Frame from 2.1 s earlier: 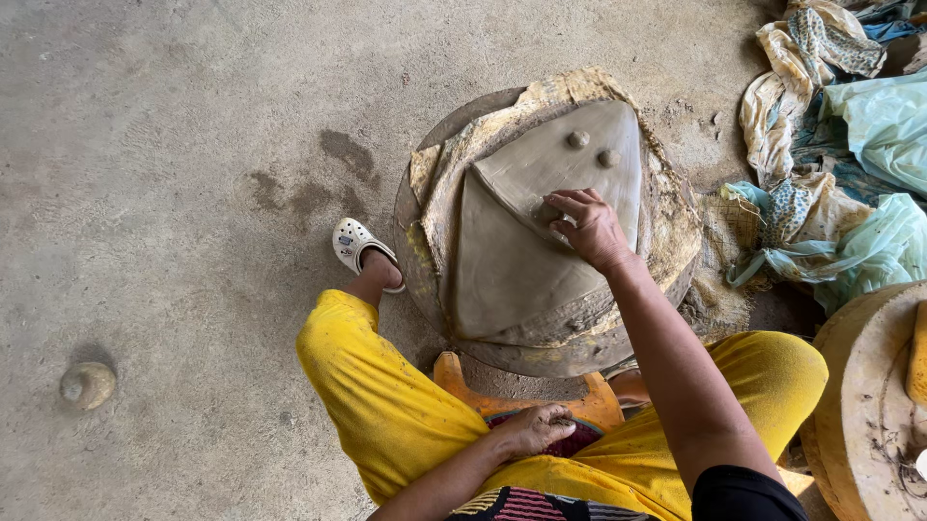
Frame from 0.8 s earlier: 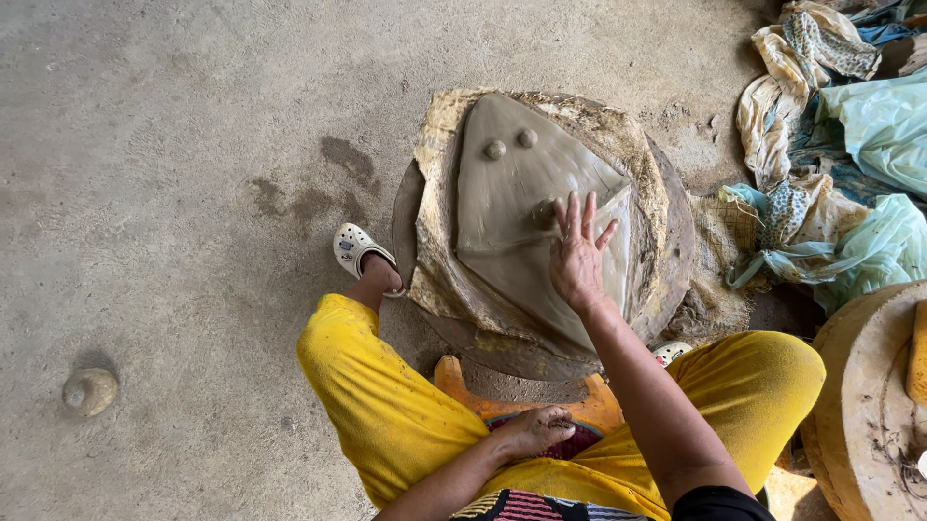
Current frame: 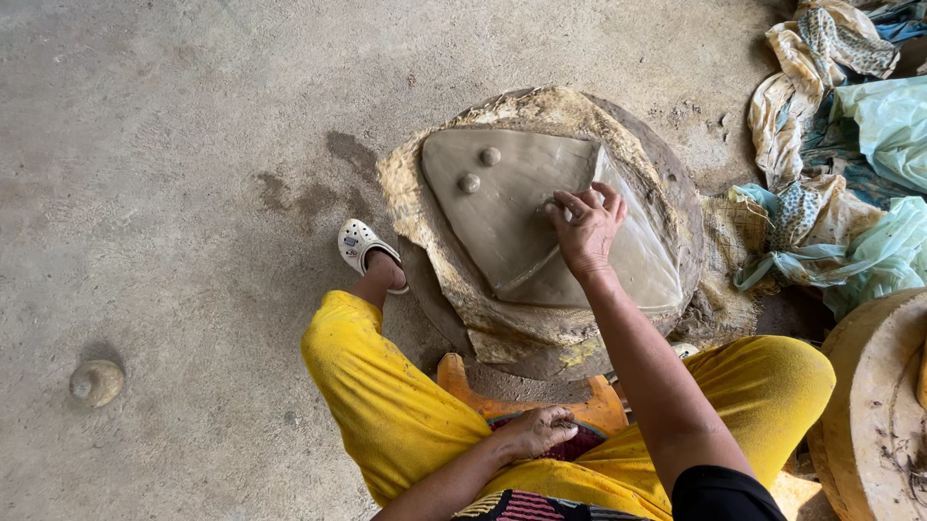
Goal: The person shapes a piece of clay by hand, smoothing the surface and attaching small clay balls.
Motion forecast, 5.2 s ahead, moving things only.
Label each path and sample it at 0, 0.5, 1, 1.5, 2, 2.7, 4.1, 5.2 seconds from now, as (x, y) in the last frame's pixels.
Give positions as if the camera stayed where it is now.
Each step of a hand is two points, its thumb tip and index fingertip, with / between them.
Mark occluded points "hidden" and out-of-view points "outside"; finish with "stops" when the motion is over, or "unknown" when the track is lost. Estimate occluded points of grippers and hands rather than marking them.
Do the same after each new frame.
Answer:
left hand: (576, 432)/(569, 418) (575, 433)/(570, 420) (576, 433)/(570, 419) (578, 429)/(575, 420) (568, 434)/(558, 400) (591, 475)/(595, 441) (585, 467)/(584, 431) (584, 465)/(584, 432)
right hand: (546, 208)/(557, 194) (541, 216)/(561, 194) (545, 204)/(559, 197) (537, 219)/(561, 199) (540, 213)/(562, 206) (537, 217)/(563, 210) (556, 228)/(561, 201) (546, 227)/(559, 204)

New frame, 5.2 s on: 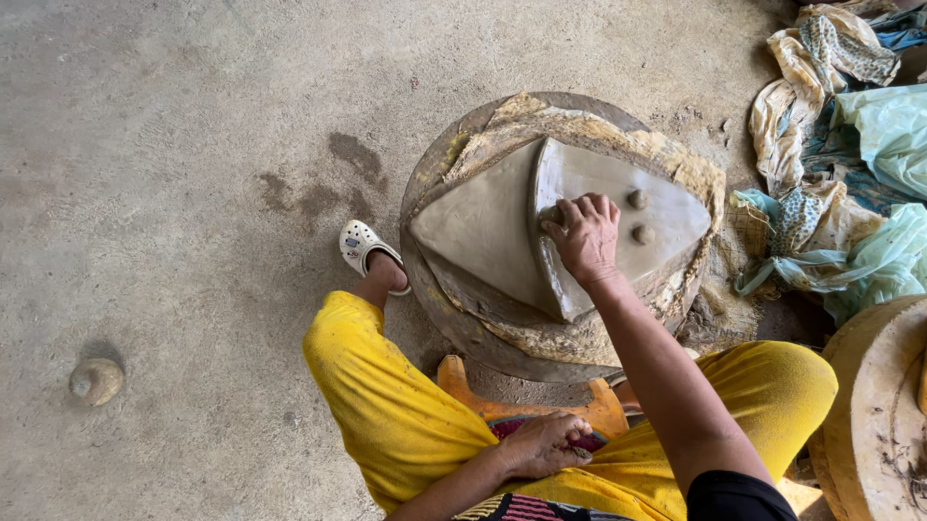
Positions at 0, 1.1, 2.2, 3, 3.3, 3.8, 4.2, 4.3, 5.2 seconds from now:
round pottery wheel covered with sacking: (553, 237) (551, 237) (545, 237) (557, 245) (561, 240) (561, 243) (562, 253) (560, 255) (538, 239)
left hand: (585, 466)/(585, 433) (580, 466)/(578, 434) (580, 465)/(578, 433) (430, 261)/(396, 255) (434, 274)/(402, 269) (429, 272)/(397, 270) (422, 249)/(394, 241) (405, 230)/(387, 226) (404, 235)/(391, 248)
right hand: (548, 228)/(561, 205) (579, 254)/(601, 213) (541, 240)/(565, 219) (582, 222)/(584, 219) (510, 167)/(499, 154) (498, 167)/(492, 162) (531, 160)/(518, 140) (559, 157)/(557, 153) (864, 249)/(873, 242)

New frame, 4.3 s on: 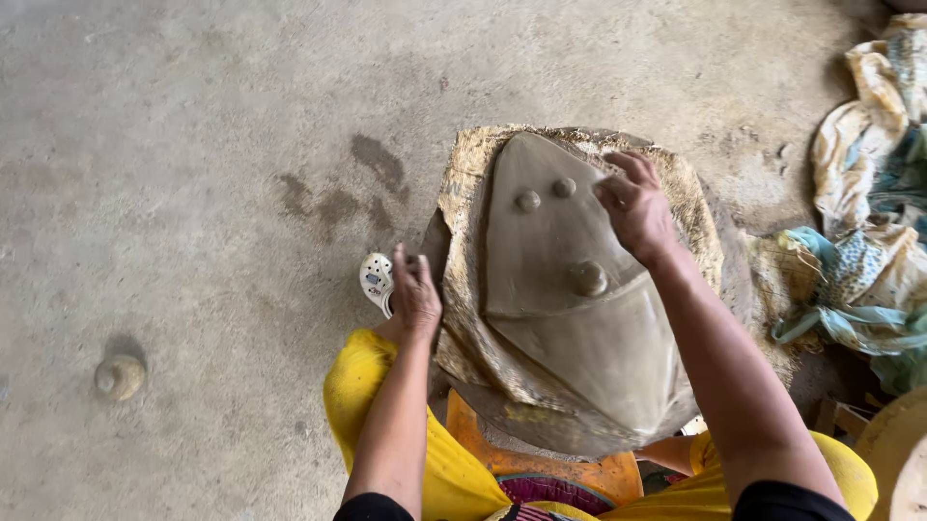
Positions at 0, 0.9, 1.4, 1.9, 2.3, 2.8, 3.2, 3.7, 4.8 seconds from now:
round pottery wheel covered with sacking: (585, 294) (562, 271) (564, 276) (559, 273) (557, 267) (572, 278) (571, 275) (572, 275) (584, 276)
left hand: (418, 255)/(400, 243) (417, 258)/(405, 262) (414, 244)/(363, 221) (424, 266)/(383, 231) (427, 236)/(389, 212) (436, 244)/(401, 212) (446, 245)/(411, 209) (446, 245)/(404, 214) (450, 272)/(414, 226)
right hand: (596, 193)/(594, 187) outside (731, 335)/(729, 332) (691, 343)/(712, 326) (681, 322)/(683, 315) (584, 296)/(608, 266) (558, 290)/(585, 257) (607, 276)/(627, 216) (587, 171)/(568, 163)

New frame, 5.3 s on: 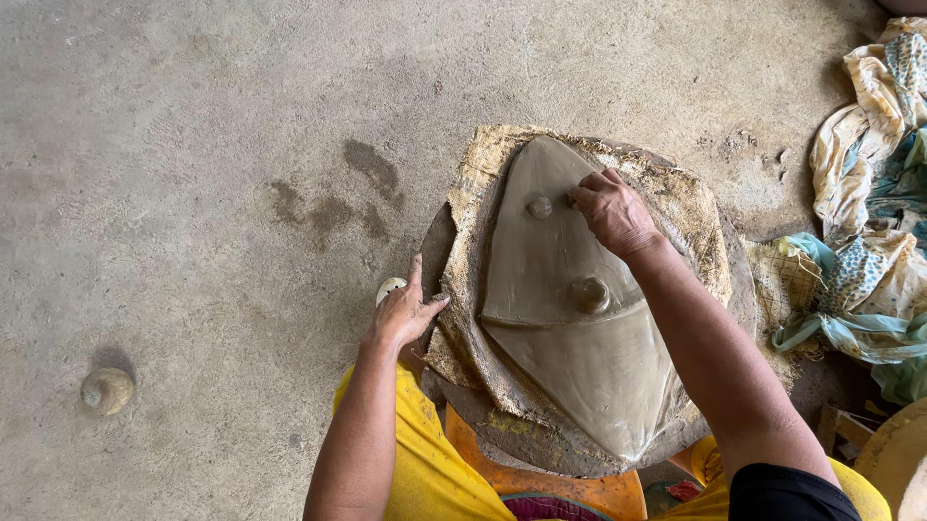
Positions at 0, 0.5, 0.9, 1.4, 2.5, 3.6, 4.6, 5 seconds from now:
diamond-shaped clay slab with knobs: (584, 297) (584, 297) (585, 290) (589, 293) (580, 303) (586, 321) (586, 330) (584, 331)
round pottery wheel covered with sacking: (587, 308) (587, 303) (588, 303) (590, 307) (588, 308) (595, 321) (592, 334) (591, 333)
left hand: (449, 301)/(409, 252) (447, 312)/(411, 265) (444, 303)/(418, 268) (442, 303)/(424, 264) (451, 328)/(420, 298) (405, 328)/(397, 311) (415, 389)/(412, 365) (434, 394)/(447, 371)
right hand: (581, 202)/(570, 196) (569, 194)/(576, 187) (555, 194)/(569, 183) (560, 200)/(564, 184) (488, 274)/(493, 258) (499, 397)/(520, 348) (557, 420)/(573, 387) (572, 416)/(566, 393)

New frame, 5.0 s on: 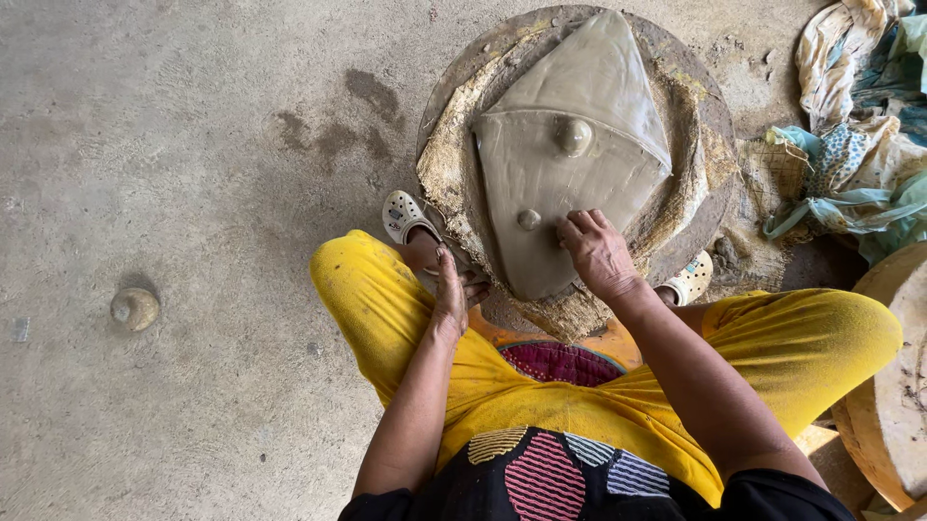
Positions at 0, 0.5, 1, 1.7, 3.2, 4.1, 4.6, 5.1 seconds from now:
left hand: (439, 252)/(452, 253) (437, 247)/(430, 252) (438, 247)/(431, 251) (442, 245)/(434, 248) (442, 242)/(432, 247) (443, 242)/(434, 247) stops
right hand: (566, 238)/(558, 217) (574, 249)/(563, 228) (573, 237)/(569, 218) (569, 239)/(559, 223) (558, 284)/(567, 234) (562, 265)/(589, 227) (563, 239)/(581, 220) (572, 231)/(560, 220)

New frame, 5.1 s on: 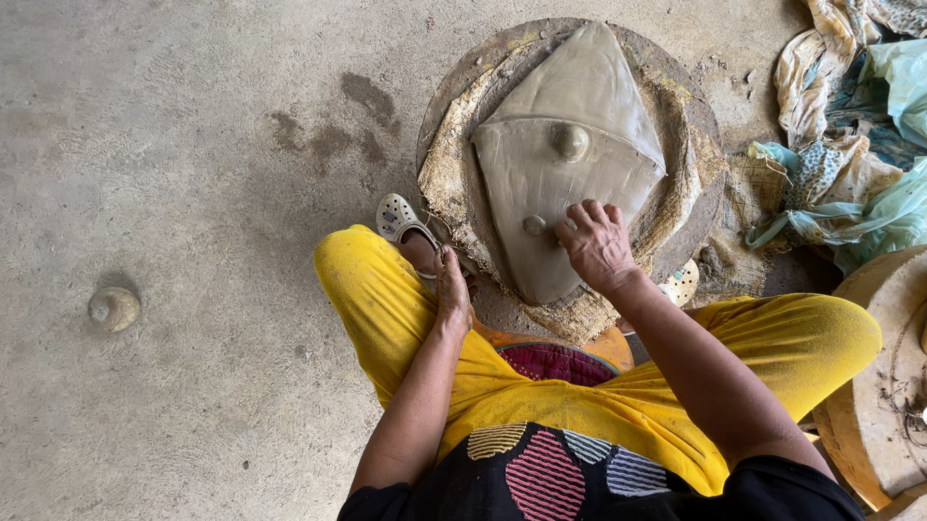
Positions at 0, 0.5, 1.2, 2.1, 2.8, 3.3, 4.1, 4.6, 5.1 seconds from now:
left hand: (445, 246)/(437, 251) (446, 248)/(439, 250) (447, 248)/(440, 251) (449, 245)/(442, 250) (470, 264)/(457, 269) (479, 274)/(465, 281) (492, 281)/(496, 282) stops
right hand: (570, 236)/(559, 225) (569, 254)/(574, 223) (536, 257)/(547, 220) (546, 228)/(529, 215) (540, 246)/(552, 223) (560, 263)/(575, 236) (585, 248)/(575, 233) (573, 268)/(594, 235) (590, 248)/(586, 235)

